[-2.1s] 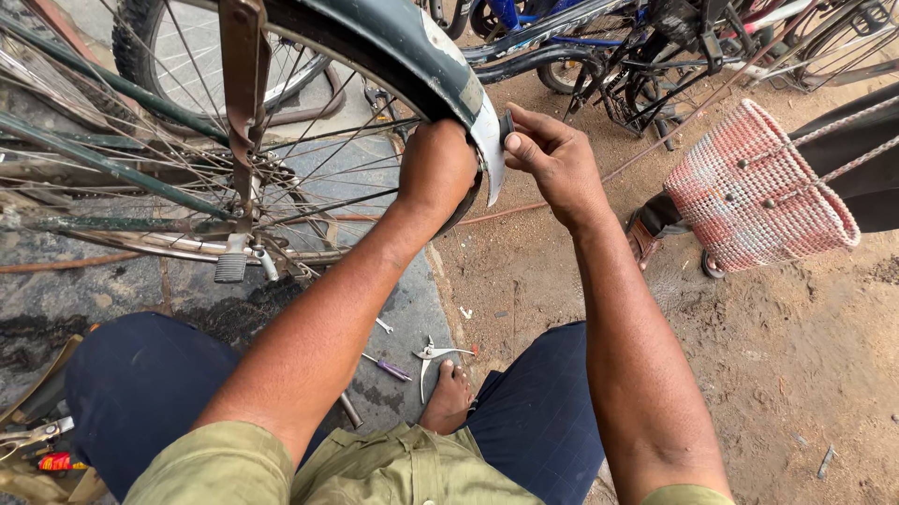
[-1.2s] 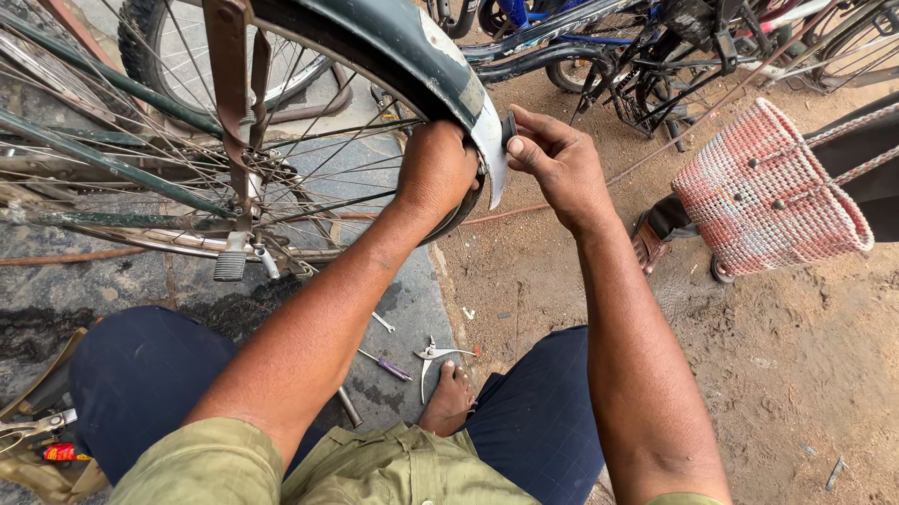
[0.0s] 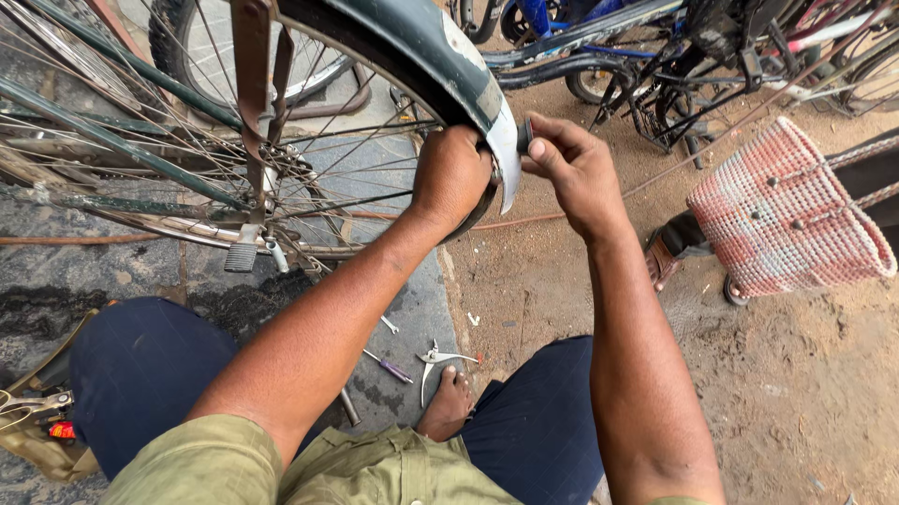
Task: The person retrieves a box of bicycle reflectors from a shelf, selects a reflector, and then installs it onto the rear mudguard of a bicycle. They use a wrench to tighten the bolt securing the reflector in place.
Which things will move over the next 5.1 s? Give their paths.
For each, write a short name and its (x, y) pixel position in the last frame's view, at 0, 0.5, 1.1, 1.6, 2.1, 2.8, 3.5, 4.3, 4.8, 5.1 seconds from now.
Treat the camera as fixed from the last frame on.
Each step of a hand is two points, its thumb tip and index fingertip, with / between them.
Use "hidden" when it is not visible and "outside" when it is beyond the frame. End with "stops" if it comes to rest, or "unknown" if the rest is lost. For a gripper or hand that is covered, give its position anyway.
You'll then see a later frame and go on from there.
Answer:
left hand: (487, 149)/(490, 147) (488, 145)/(488, 145) (488, 143)/(487, 150) (486, 146)/(489, 157) (488, 148)/(486, 152) (487, 145)/(487, 154) (488, 147)/(492, 154) (490, 144)/(489, 147) (503, 166)/(495, 161) (501, 169)/(494, 160)
right hand: (530, 144)/(530, 118) (528, 147)/(531, 113) (528, 149)/(531, 115) (528, 149)/(529, 116) (530, 147)/(529, 114) (529, 147)/(529, 114) (529, 146)/(529, 115) (536, 132)/(520, 119) (543, 98)/(513, 96) (533, 86)/(506, 90)

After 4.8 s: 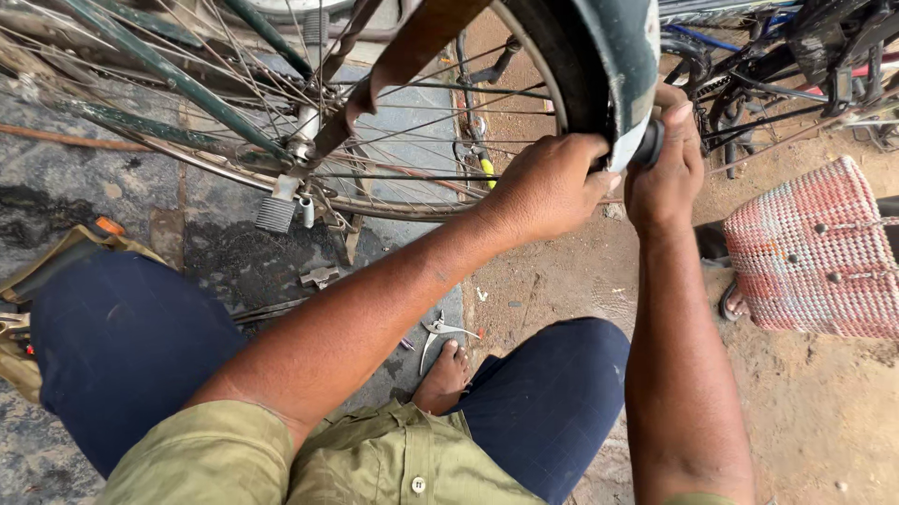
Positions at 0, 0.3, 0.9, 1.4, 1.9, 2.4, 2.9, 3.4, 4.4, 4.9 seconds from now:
small round black-backed reflector: (649, 143) (654, 141) (644, 159) (672, 168) (643, 162) (645, 155) stops
left hand: (618, 179)/(603, 168) (614, 183)/(603, 168) (605, 187)/(605, 179) (607, 201)/(609, 186) (600, 165)/(604, 171) (603, 156)/(596, 166) (606, 147)/(598, 157) (608, 150)/(597, 156) (596, 143)/(593, 149) (592, 148)/(591, 153)
right hand: (686, 108)/(643, 94) (677, 90)/(636, 83) (647, 88)/(624, 89) (688, 84)/(649, 94) (655, 68)/(611, 72) (660, 78)/(614, 64) (661, 67)/(617, 52) (669, 71)/(611, 57) (673, 69)/(608, 69) (674, 71)/(607, 66)

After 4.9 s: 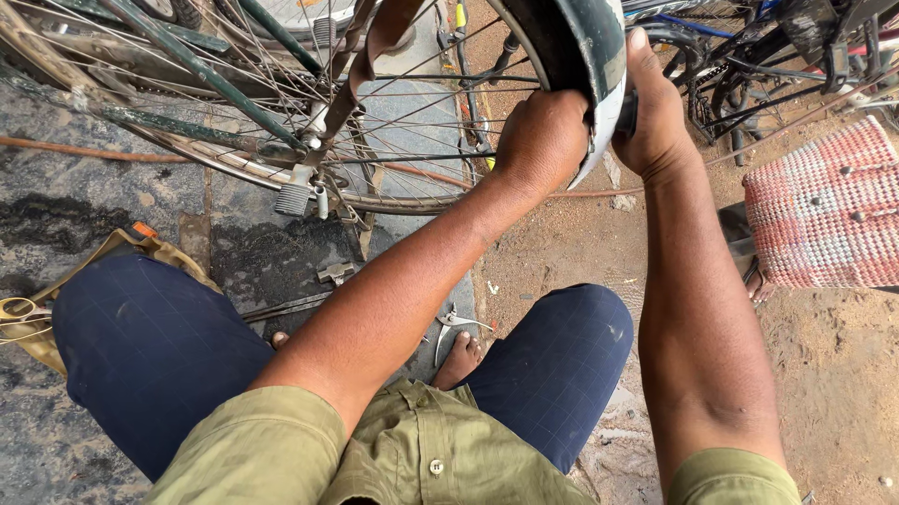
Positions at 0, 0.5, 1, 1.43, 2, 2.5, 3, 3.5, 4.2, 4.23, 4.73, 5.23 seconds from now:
left hand: (579, 118)/(578, 123) (580, 121)/(579, 124) (578, 124)/(573, 128) (581, 121)/(575, 123) (590, 143)/(581, 124) (604, 147)/(587, 123) (603, 145)/(588, 117) (603, 141)/(582, 125) (602, 140)/(596, 105) (602, 140)/(597, 104) (596, 143)/(593, 100) (606, 136)/(602, 100)
right hand: (643, 36)/(587, 41) (643, 37)/(590, 38) (640, 35)/(584, 38) (649, 35)/(583, 49) (671, 57)/(640, 53) (629, 126)/(638, 78) (628, 128)/(635, 81) (624, 130)/(639, 76) (628, 121)/(632, 108) (627, 124)/(633, 109) (625, 123)/(634, 111) (631, 120)/(636, 98)

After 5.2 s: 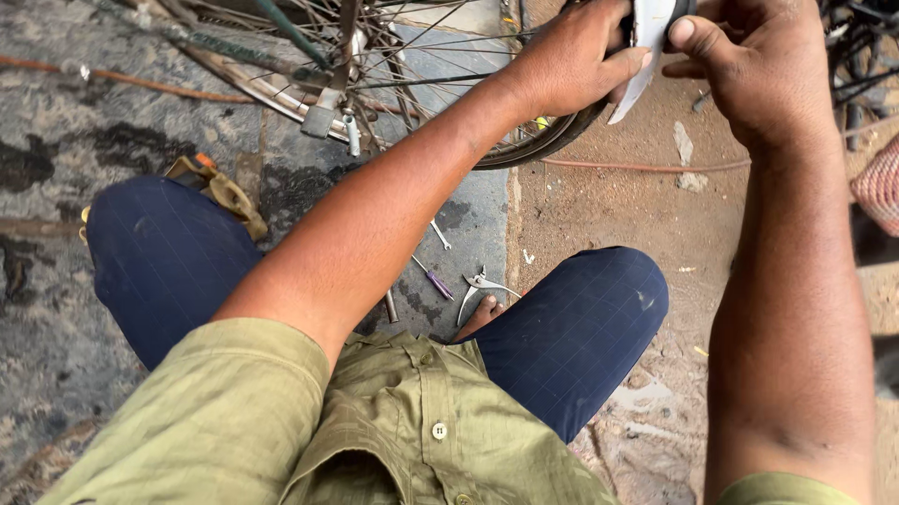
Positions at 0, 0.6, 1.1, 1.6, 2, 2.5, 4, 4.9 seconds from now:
small silver open-end wrench: (440, 233) (440, 233) (440, 233) (440, 233) (457, 223) (485, 206) (622, 93) (565, 68)
left hand: (650, 56)/(650, 11) (643, 58)/(627, 45) (643, 59)/(630, 37) (627, 67)/(612, 66) (479, 166)/(495, 145) (477, 218)/(482, 216) (638, 80)/(641, 106) (579, 93)/(571, 78)
right hand: (675, 21)/outside (663, 46)/outside (665, 34)/outside (496, 220)/(499, 214) (449, 243)/(453, 236) (499, 202)/(500, 197) outside outside

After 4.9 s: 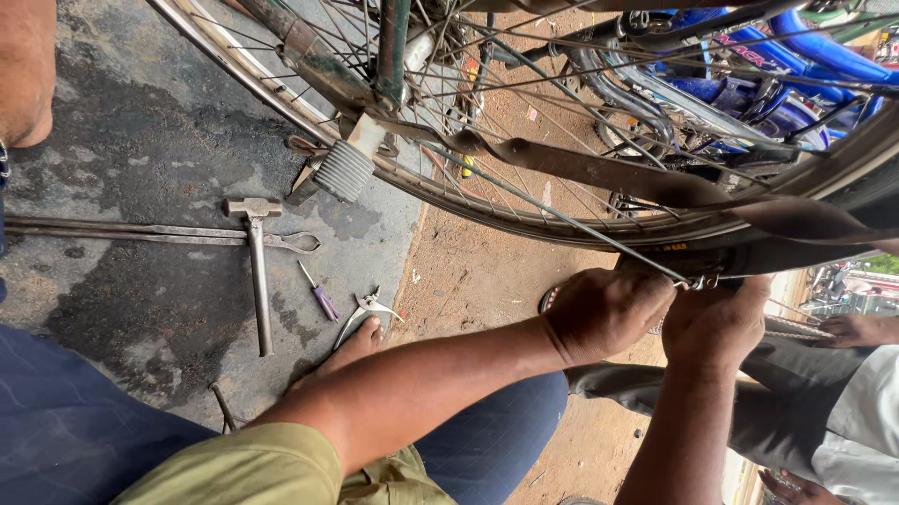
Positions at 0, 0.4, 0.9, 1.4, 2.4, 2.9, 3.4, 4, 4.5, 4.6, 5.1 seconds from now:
left hand: (663, 297)/(664, 282) (657, 294)/(672, 276) (664, 276)/(664, 289) (666, 277)/(660, 289) (639, 266)/(642, 270) (652, 273)/(653, 258) (645, 271)/(646, 258) (665, 299)/(672, 272) (658, 306)/(676, 284) (659, 306)/(674, 285) (638, 282)/(658, 256)

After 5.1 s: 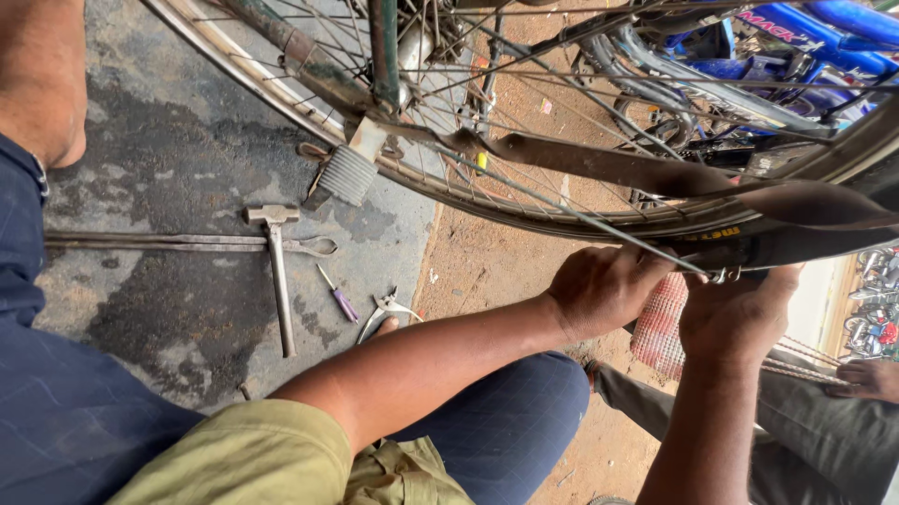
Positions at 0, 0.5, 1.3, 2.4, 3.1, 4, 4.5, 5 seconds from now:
small round black-backed reflector: hidden hidden hidden (762, 266) (796, 270) (800, 272) (800, 274) (787, 268)
small silver open-end wrench: hidden (693, 280) (692, 279) hidden (623, 277) (629, 280) (605, 258) hidden
left hand: (657, 274)/(677, 247) (683, 281)/(685, 307) (693, 275)/(689, 301) (653, 255)/(647, 261) (651, 242)/(641, 255) (654, 256)/(642, 258) (622, 236)/(617, 240) (530, 268)/(518, 267)
right hand: (799, 250)/(769, 209) (799, 252)/(753, 215) (804, 247)/(769, 213) (819, 263)/(780, 216) (780, 282)/(810, 246) (794, 288)/(806, 241) (785, 290)/(813, 244) (799, 288)/(803, 241)

